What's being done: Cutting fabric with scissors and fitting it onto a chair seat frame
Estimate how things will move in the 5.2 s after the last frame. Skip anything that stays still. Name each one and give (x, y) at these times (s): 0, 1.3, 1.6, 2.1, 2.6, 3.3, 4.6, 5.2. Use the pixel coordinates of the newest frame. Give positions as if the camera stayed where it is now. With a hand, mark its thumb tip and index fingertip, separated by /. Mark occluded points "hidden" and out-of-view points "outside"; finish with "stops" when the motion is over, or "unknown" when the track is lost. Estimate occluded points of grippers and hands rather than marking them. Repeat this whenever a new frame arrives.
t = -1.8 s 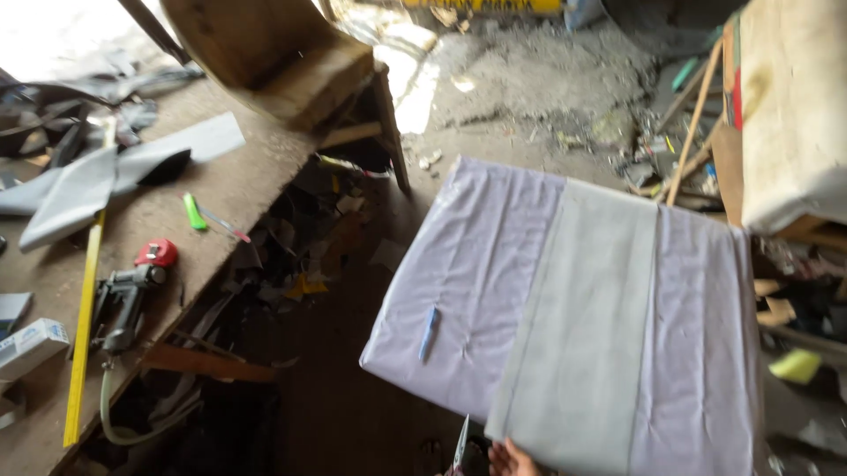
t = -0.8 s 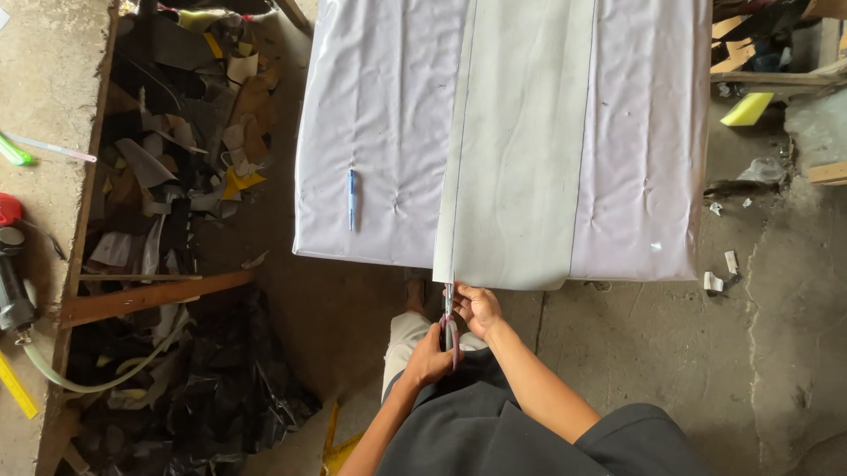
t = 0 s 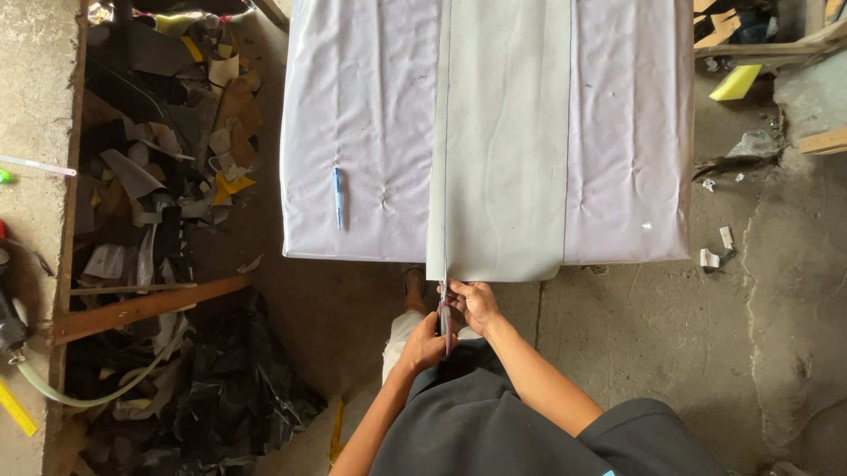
scissors with maroon handles: (446, 311) (455, 323) (456, 322) (455, 309) (450, 300) (449, 291) (443, 260) (440, 247)
grey-backed black vinyl fabric panel: (504, 119) (511, 135) (511, 136) (509, 136) (504, 136) (501, 137) (496, 129) (490, 114)
left hand: (456, 341)/(444, 332) (473, 353)/(463, 340) (471, 347)/(465, 334) (474, 335)/(468, 322) (468, 329)/(460, 317) (464, 321)/(460, 307) (453, 286)/(452, 277) (450, 276)/(449, 268)
right hand: (445, 279)/(446, 282) (457, 284)/(455, 286) (459, 292)/(454, 294) (454, 293)/(463, 302) (454, 303)/(459, 313) (468, 313)/(469, 303) (457, 329)/(467, 332) (473, 293)/(479, 294)

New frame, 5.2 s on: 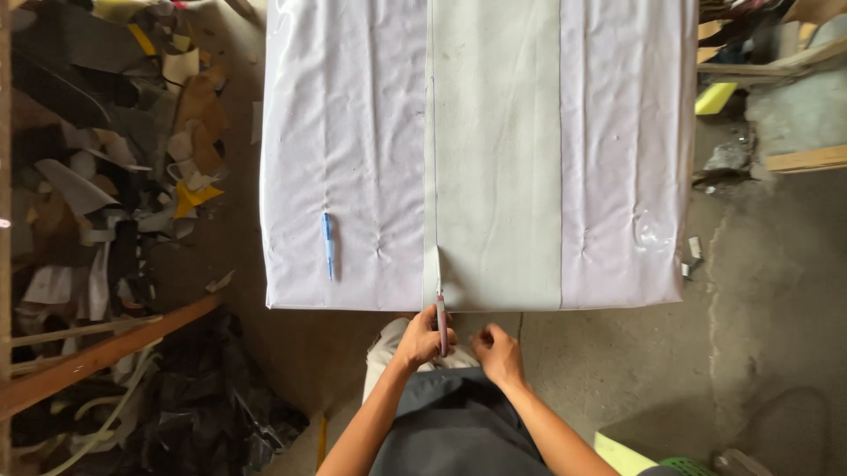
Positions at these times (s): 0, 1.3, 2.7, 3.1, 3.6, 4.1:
scissors with maroon handles: (441, 305) (443, 283) (444, 248) (443, 228) (441, 212) (440, 197)
grey-backed black vinyl fabric panel: (495, 165) (505, 147) (505, 135) (504, 134) (502, 125) (502, 121)
left hand: (453, 340)/(450, 327) (459, 312)/(450, 300) (464, 273)/(455, 262) (463, 256)/(455, 246) (462, 238)/(454, 230) (458, 221)/(452, 215)
right hand: (470, 339)/(474, 338) (461, 271)/(467, 212) (447, 204)/(448, 154) (450, 164)/(455, 117) (456, 133)/(469, 95) (454, 134)/(469, 95)

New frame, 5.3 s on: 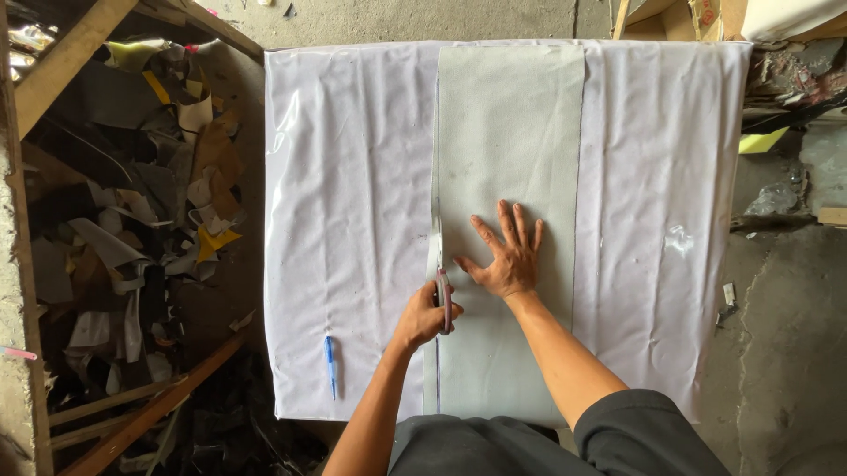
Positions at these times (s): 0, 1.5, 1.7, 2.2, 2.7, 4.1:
scissors with maroon handles: (442, 282) (442, 243) (443, 250) (441, 262) (443, 241) (445, 235)
left hand: (457, 316)/(456, 297) (461, 276)/(456, 259) (462, 284)/(455, 267) (451, 299)/(444, 289) (458, 275)/(455, 263) (463, 273)/(455, 264)

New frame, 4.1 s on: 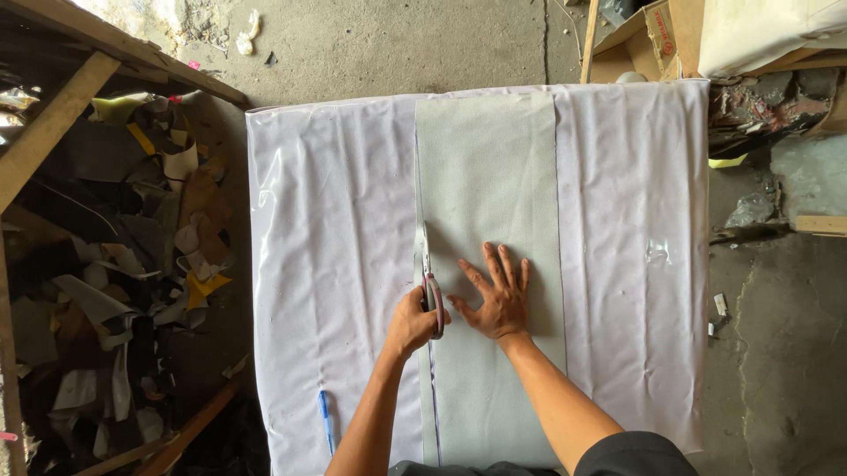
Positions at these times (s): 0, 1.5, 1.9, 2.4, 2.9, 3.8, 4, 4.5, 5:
scissors with maroon handles: (430, 283) (427, 253) (427, 243) (426, 230) (424, 218) (422, 188) (421, 186) (422, 175) (422, 166)
left hand: (450, 321)/(441, 311) (449, 285)/(441, 272) (448, 277)/(442, 264) (446, 265)/(441, 251) (442, 252)/(438, 239) (436, 223)/(436, 212) (437, 222)/(436, 211) (437, 210)/(437, 202) (440, 202)/(437, 199)

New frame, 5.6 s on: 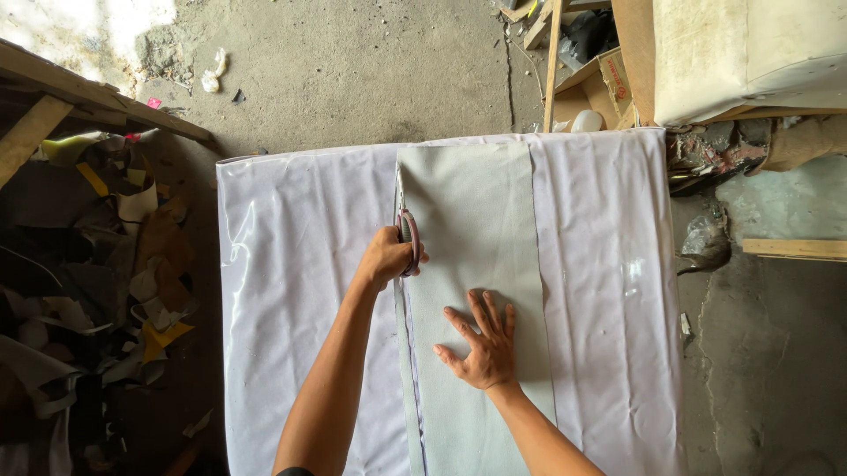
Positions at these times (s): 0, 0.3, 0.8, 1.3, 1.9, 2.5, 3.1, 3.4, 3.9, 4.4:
scissors with maroon handles: (404, 218) (405, 211) (367, 207) (407, 440) outside outside outside outside outside outside
grey-backed black vinyl fabric panel: (475, 332) (476, 331) (476, 331) (486, 372) (494, 417) outside outside outside outside outside
left hand: (421, 253)/(420, 255) (417, 247)/(419, 253) (396, 240)/(392, 244) (421, 450)/(408, 445) outside outside outside outside outside outside
right hand: (437, 347)/(447, 311) (437, 347)/(447, 311) (438, 346)/(450, 309) (442, 351)/(454, 313) (427, 280)/(451, 237) outside outside outside outside outside

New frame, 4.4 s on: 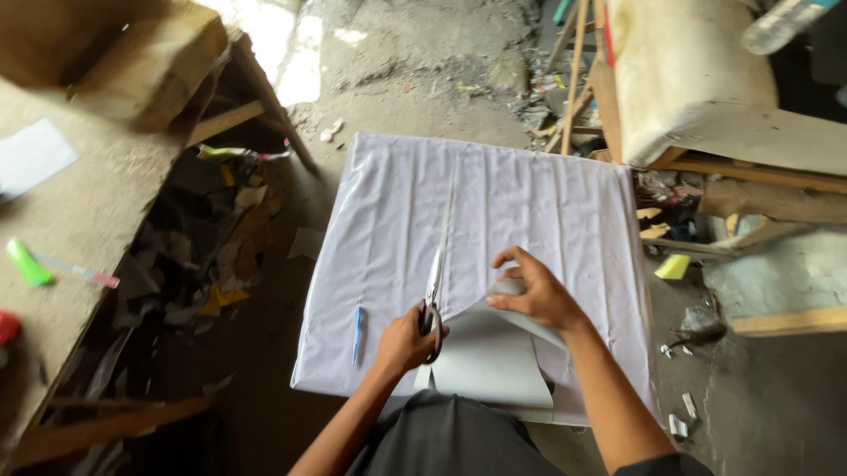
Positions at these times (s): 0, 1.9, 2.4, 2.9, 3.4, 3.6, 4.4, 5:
scissors with maroon handles: (431, 304) (353, 272) hidden hidden hidden hidden hidden hidden
grey-backed black vinyl fabric panel: (490, 362) hidden hidden outside outside outside outside outside
blue pen: (357, 336) (210, 325) outside outside outside outside outside (123, 78)
left hand: (449, 328)/(423, 328) (210, 324)/(213, 329) outside outside outside outside outside (125, 69)/(106, 85)

